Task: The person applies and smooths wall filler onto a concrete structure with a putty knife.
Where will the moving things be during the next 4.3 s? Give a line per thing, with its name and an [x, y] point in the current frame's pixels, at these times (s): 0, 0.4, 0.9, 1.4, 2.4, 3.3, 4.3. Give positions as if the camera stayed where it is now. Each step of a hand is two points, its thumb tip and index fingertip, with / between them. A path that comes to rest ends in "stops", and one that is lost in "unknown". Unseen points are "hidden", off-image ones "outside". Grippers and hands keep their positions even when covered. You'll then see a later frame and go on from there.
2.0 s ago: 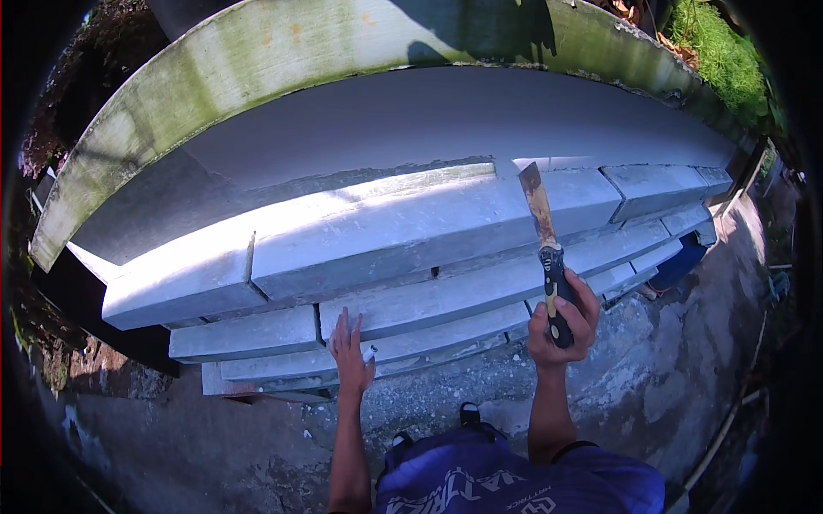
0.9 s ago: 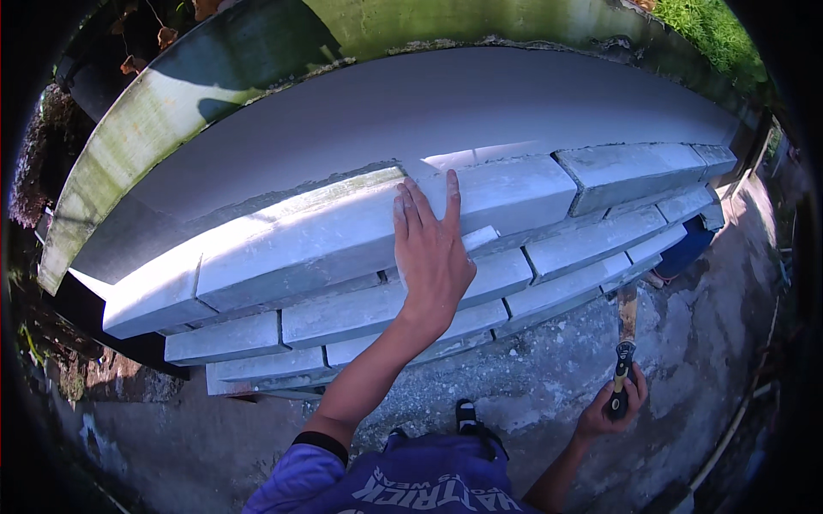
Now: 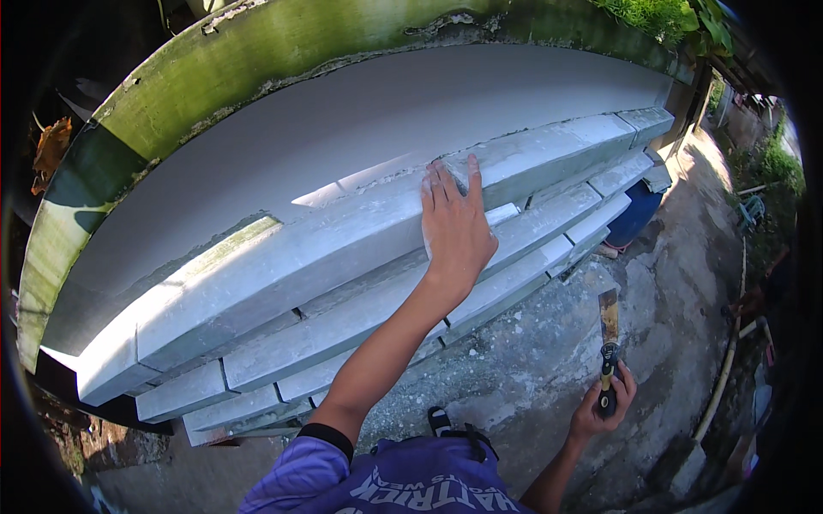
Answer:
putty knife with black and yellow handle: [608, 353] [600, 372] [601, 399] [596, 414] [307, 275] [211, 199] [242, 188]
white marker pen: [498, 216] [429, 222] [459, 207] [507, 205] [294, 468] [275, 435] [251, 354]
left hand: [467, 223]/[463, 157] [404, 239]/[379, 171] [434, 225]/[404, 166] [486, 216]/[459, 159] [303, 469]/[291, 454] [277, 429]/[267, 412] [256, 355]/[253, 340]
right hand: [602, 383]/[614, 379] [594, 401]/[605, 396] [591, 427]/[603, 422] [586, 442]/[599, 438] [319, 275]/[364, 261] [184, 184]/[197, 167] [214, 169]/[234, 149]

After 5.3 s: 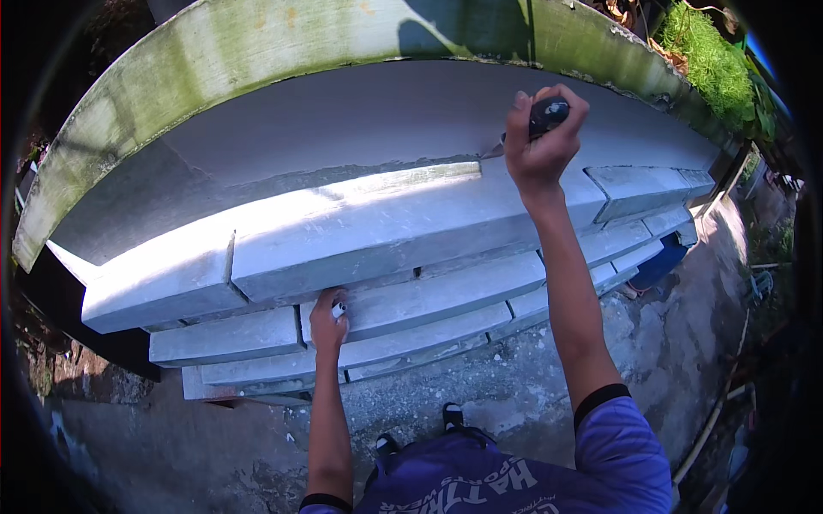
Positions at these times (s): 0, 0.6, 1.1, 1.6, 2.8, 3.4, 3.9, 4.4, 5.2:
putty knife with black and yellow handle: [535, 125] [524, 120] [565, 189] [572, 310] [514, 331] [571, 342] [588, 188] [521, 126] [522, 131]
white marker pen: [338, 310] [338, 309] [338, 309] [332, 316] [375, 434] [362, 471] [349, 449] [379, 428] [347, 338]
left hand: [340, 313]/[342, 291] [342, 313]/[343, 294] [340, 313]/[342, 292] [333, 315]/[335, 295] [382, 425]/[369, 411] [373, 464]/[367, 450] [362, 441]/[356, 429] [386, 419]/[380, 407] [351, 315]/[354, 307]
right hand: [524, 95]/[560, 94] [502, 100]/[540, 96] [578, 189]/[610, 184] [615, 342]/[608, 327] [556, 317]/[535, 325] [622, 364]/[600, 339] [663, 167]/[611, 165] [553, 77]/[502, 131] [573, 81]/[527, 120]

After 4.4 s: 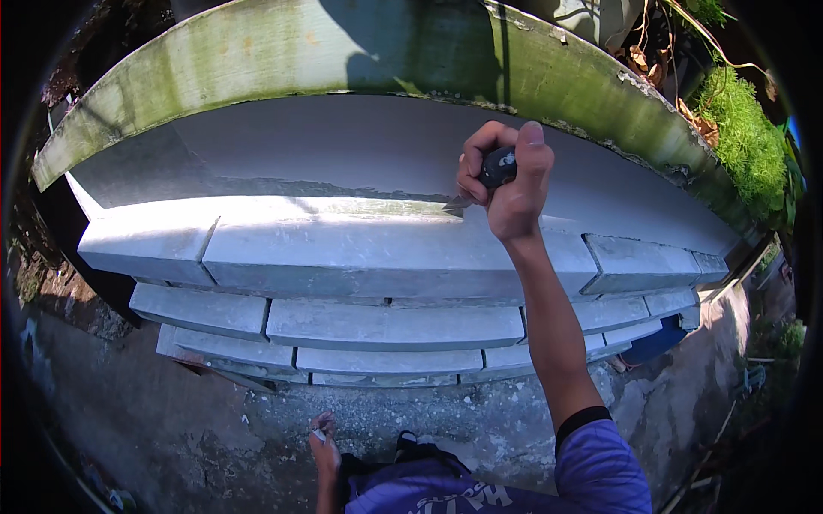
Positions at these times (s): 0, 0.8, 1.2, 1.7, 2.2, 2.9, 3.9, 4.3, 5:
putty knife with black and yellow handle: [486, 175] [492, 180] [507, 196] [506, 193] [497, 194] [513, 189] [496, 192] stops
white marker pen: [319, 434] [304, 342] [318, 314] stops
left hand: [328, 429]/[326, 416] [312, 322]/[318, 315] [322, 307]/[323, 293] [324, 309]/[326, 292] [325, 303]/[325, 292] stops
right hand: [530, 123]/[471, 176] [558, 130]/[503, 169] [557, 148]/[502, 187] [565, 146]/[507, 185] [551, 148]/[500, 183] [585, 140]/[520, 171] [582, 152]/[509, 185] [559, 154]/[506, 182] [574, 161]/[511, 189]

